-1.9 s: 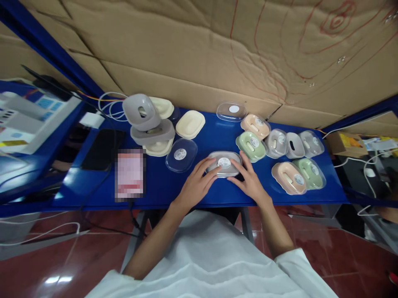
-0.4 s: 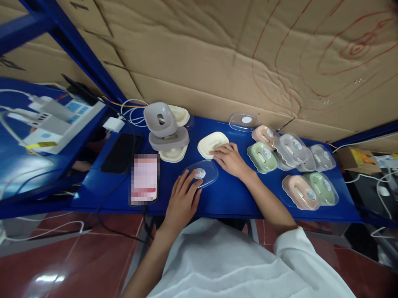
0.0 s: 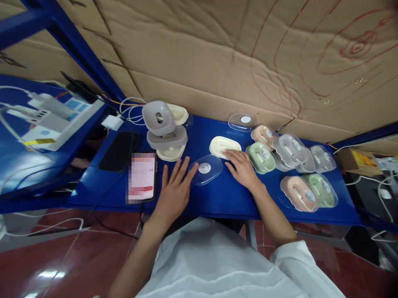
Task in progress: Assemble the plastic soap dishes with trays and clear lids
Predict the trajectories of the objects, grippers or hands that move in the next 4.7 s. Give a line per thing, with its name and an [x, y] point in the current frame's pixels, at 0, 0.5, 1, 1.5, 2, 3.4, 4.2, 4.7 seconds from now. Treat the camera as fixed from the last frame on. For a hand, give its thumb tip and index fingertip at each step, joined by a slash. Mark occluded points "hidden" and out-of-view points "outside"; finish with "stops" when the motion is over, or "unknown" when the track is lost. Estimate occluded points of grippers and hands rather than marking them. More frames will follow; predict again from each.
cream soap dish base: [225, 147] [212, 202] [216, 175] hidden hidden hidden hidden hidden
gray slotted tray: [159, 118] [162, 120] [211, 167] [219, 169] [215, 178] [205, 182] [206, 185] [207, 187]
clear lid with sticker: [243, 122] [243, 122] [243, 122] [243, 122] [242, 122] [207, 180] [207, 183] [208, 186]
cream soap dish base: [171, 152] [171, 152] [171, 152] [171, 152] [179, 158] stops
clear lid with sticker: [206, 169] [221, 143] stops
left hand: [186, 182]/[197, 164] [178, 154]/[180, 144] [207, 182]/[216, 175] [209, 184]/[216, 177] [190, 182]/[186, 168] [200, 193]/[193, 169] [200, 198]/[199, 175] [200, 200]/[198, 176]
right hand: [228, 162]/[221, 154] [223, 215]/[210, 210] [229, 186]/[228, 172] [228, 186]/[224, 176] [244, 136]/[246, 118] [213, 194]/[203, 182] [213, 201]/[201, 190] [212, 203]/[200, 191]

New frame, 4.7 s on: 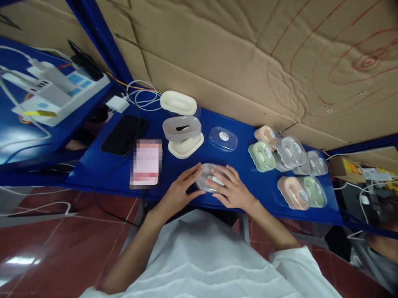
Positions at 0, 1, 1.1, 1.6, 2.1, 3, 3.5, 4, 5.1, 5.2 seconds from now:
gray slotted tray: [210, 179] [211, 170] [217, 169] [240, 138] stops
clear lid with sticker: [212, 177] [213, 168] [218, 167] [241, 137] stops
cream soap dish base: [186, 147] [186, 147] [186, 147] [193, 154] [198, 171] hidden hidden hidden hidden hidden
gray slotted tray: [182, 127] [182, 127] [182, 127] [182, 127] [201, 157] [198, 170] [203, 177] [203, 177] [214, 121] [214, 121]
clear lid with sticker: [223, 139] [223, 139] [223, 139] [223, 139] [223, 139] [213, 121] [205, 171] [204, 174] [214, 119] [214, 119]
left hand: [204, 190]/[205, 166] [207, 183]/[203, 161] [205, 177]/[200, 154] [194, 176]/[193, 164] [193, 179]/[195, 166] [193, 184]/[195, 177] [195, 188]/[190, 167] [197, 188]/[192, 167] [195, 190]/[193, 171] [193, 190]/[190, 171]
right hand: [214, 194]/[204, 182] [217, 182]/[213, 161] [222, 183]/[219, 164] [216, 144]/[207, 128] [207, 167]/[202, 164] [207, 135]/[204, 124] [212, 181]/[205, 164] [205, 193]/[197, 179] [184, 119]/[181, 107] [180, 124]/[178, 120]

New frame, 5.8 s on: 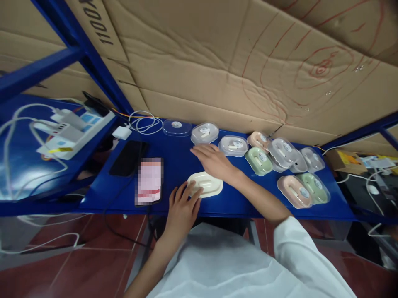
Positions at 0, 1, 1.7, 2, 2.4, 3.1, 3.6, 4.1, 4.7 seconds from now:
gray slotted tray: [300, 162] [300, 162] [286, 158] [278, 155] [215, 180] [214, 181] [212, 186] stops
clear lid with sticker: [177, 127] [236, 172] [237, 169] [237, 169] [237, 169] [237, 169] [237, 169] [236, 171] [213, 185]
left hand: [198, 198]/[203, 190] [196, 199]/[200, 190] [203, 194]/[206, 187] [204, 195]/[206, 188] [203, 197]/[208, 184] [205, 196]/[210, 187] [204, 201]/[208, 192] [202, 204]/[207, 193] [205, 199]/[206, 182]
right hand: [201, 158]/[190, 151] [248, 194]/[243, 182] unknown

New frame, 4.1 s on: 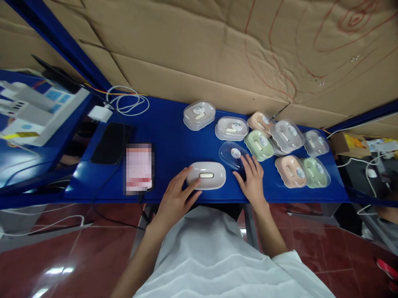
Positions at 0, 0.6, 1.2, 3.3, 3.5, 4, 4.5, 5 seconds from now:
gray slotted tray: [206, 175] [208, 175] [209, 173] [205, 154] stops
clear lid with sticker: [234, 156] [209, 171] [209, 169] [205, 151] stops
left hand: [198, 191]/[202, 180] [201, 186]/[200, 168] [203, 183]/[201, 167] unknown
right hand: [235, 173]/[238, 158] [220, 188]/[217, 173] [219, 189]/[218, 172] unknown

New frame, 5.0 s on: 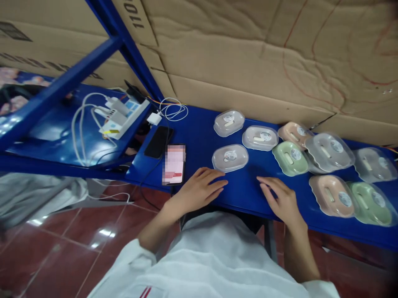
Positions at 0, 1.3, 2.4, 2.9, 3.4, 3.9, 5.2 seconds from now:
gray slotted tray: [260, 139] [260, 139] [260, 139] [260, 139] [256, 136] [256, 129] [248, 137]
clear lid with sticker: [261, 137] [261, 137] [261, 137] [249, 134] [268, 123] stops
gray slotted tray: [229, 124] [229, 124] [217, 126] [223, 117] stops
cream soap dish base: hidden hidden [223, 177] [215, 171] [212, 164] [212, 165] [216, 162]
gray slotted tray: [230, 159] [227, 172] [232, 157] stops
green slotted tray: [290, 158] [290, 158] [290, 158] [290, 158] [290, 158] hidden [266, 158]
left hand: [220, 188]/[228, 185] [226, 189]/[229, 173] [216, 191]/[223, 184] [215, 181]/[219, 177] [217, 178]/[220, 171] [218, 178]/[221, 172] [231, 187]/[239, 175]
right hand: [261, 188]/[255, 180] [227, 187]/[224, 175] [223, 133]/[221, 129] [246, 125]/[232, 114] [267, 130]/[260, 124] [269, 133]/[261, 124] [265, 177]/[253, 166]

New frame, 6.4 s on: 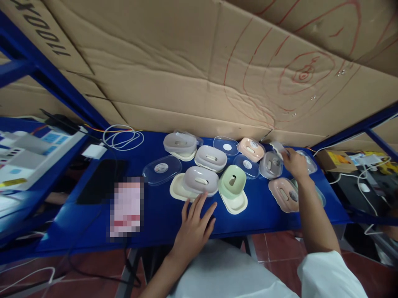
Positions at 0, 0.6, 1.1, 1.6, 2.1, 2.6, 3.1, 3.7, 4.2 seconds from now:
gray soap dish with clear lid: [279, 150] [280, 153] [289, 158] stops
green slotted tray: [232, 181] [232, 181] [232, 181] [232, 181] [229, 191] [232, 180] stops
cream soap dish base: [235, 200] [235, 200] [235, 200] [235, 200] [235, 200] [231, 209] [227, 207] stops
peach slotted tray: [251, 149] [251, 149] [251, 149] [249, 151] [245, 149] [231, 161] stops
gray soap dish with clear lid: [271, 166] [271, 166] [271, 166] [271, 166] [271, 166] [272, 167] [254, 175] [193, 193] [187, 179]
left hand: [212, 217]/[217, 203] [211, 217]/[216, 205] [210, 216]/[216, 205] [210, 216]/[215, 206] [223, 208]/[227, 204] [236, 227]/[238, 218] [230, 216]/[222, 192] [186, 180]/[184, 167] [183, 172]/[177, 161]
right hand: [282, 153]/[283, 150] [281, 151]/[283, 149] [261, 151]/[262, 143] [252, 154]/[249, 151] [251, 153]/[246, 148] [264, 169]/[268, 157] [259, 180]/[258, 168] [210, 186]/[209, 172] [197, 179]/[193, 162]

